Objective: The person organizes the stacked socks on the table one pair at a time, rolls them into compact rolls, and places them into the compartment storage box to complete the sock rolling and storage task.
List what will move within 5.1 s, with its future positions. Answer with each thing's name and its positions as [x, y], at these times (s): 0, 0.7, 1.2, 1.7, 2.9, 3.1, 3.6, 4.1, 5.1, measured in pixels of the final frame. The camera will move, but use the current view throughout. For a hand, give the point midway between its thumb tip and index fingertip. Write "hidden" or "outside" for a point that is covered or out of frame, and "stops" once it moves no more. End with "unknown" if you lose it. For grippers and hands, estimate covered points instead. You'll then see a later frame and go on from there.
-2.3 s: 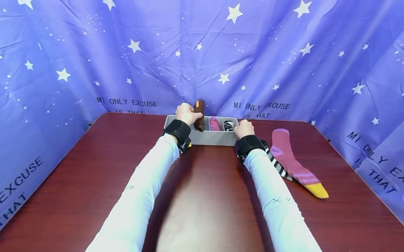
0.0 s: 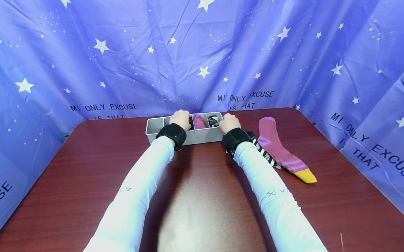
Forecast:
brown socks with orange patch: [191, 122] [182, 121] stops
black and white striped socks: [263, 152] [246, 146] [227, 172] [211, 183] [176, 211] [174, 207] [178, 191] [179, 189] [171, 186]
left hand: [193, 122] [198, 174] [209, 199] [200, 202] [180, 184] [184, 175] unknown
right hand: [228, 122] [239, 155] [223, 184] [206, 200] [206, 236] [198, 240] [196, 223] [196, 220] [193, 222]

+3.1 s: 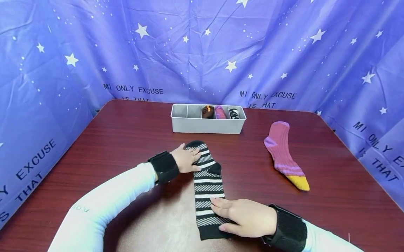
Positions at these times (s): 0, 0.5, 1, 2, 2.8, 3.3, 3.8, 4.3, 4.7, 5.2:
black and white striped socks: [208, 184] [211, 172] [211, 170] [209, 165] [210, 166] [210, 166] [209, 165] [209, 165] [209, 166] [207, 172]
right hand: [220, 219] [218, 204] [217, 202] [216, 203] [222, 206] [223, 208] [223, 195] [221, 195] [222, 198] [219, 198]

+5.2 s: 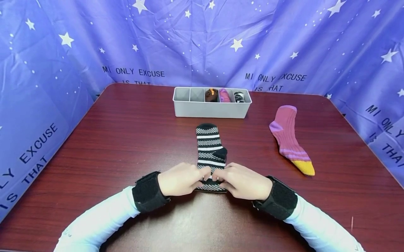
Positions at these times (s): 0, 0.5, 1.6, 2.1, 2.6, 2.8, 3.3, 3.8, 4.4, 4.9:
left hand: [208, 184] [205, 186] [203, 179] [203, 176] [206, 185] [204, 184] [204, 183] [204, 177] [205, 185] [201, 184]
right hand: [224, 185] [224, 187] [227, 183] [226, 178] [224, 187] [227, 186] [229, 186] [225, 177] [224, 186] [228, 185]

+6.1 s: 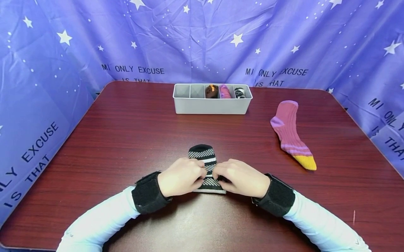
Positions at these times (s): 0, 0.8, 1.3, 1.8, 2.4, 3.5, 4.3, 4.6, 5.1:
left hand: [204, 183] [202, 183] [207, 178] [209, 174] [211, 177] [211, 178] [210, 175] [209, 171] [209, 167]

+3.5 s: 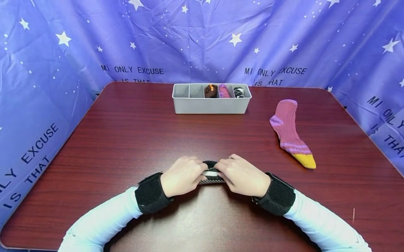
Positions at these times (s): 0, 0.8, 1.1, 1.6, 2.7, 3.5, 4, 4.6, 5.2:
black and white striped socks: [211, 173] [208, 177] [210, 176] [211, 175] [209, 176] [211, 174] [198, 103] [195, 83] [203, 90]
left hand: [210, 177] [210, 175] [208, 171] [209, 166] [211, 169] [220, 169] [205, 105] [199, 78] [204, 86]
right hand: [223, 175] [219, 177] [221, 180] [222, 183] [222, 170] [254, 91] [254, 96] stops

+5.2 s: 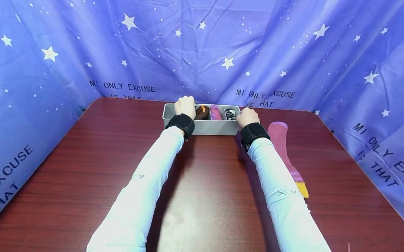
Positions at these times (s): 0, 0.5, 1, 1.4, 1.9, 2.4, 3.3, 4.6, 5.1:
black and white striped socks: [194, 109] hidden hidden hidden [187, 114] stops
pink socks with yellow cuffs: [284, 153] [284, 153] [284, 153] [284, 153] [275, 144] [235, 169] [206, 178] [201, 180] [204, 183]
left hand: [196, 105] [197, 109] [197, 109] [199, 111] [220, 154] [227, 174] [203, 153] [205, 149] unknown
right hand: [246, 117] [245, 118] [246, 118] [250, 117] [263, 158] [230, 190] [224, 212] [220, 211] [214, 224]

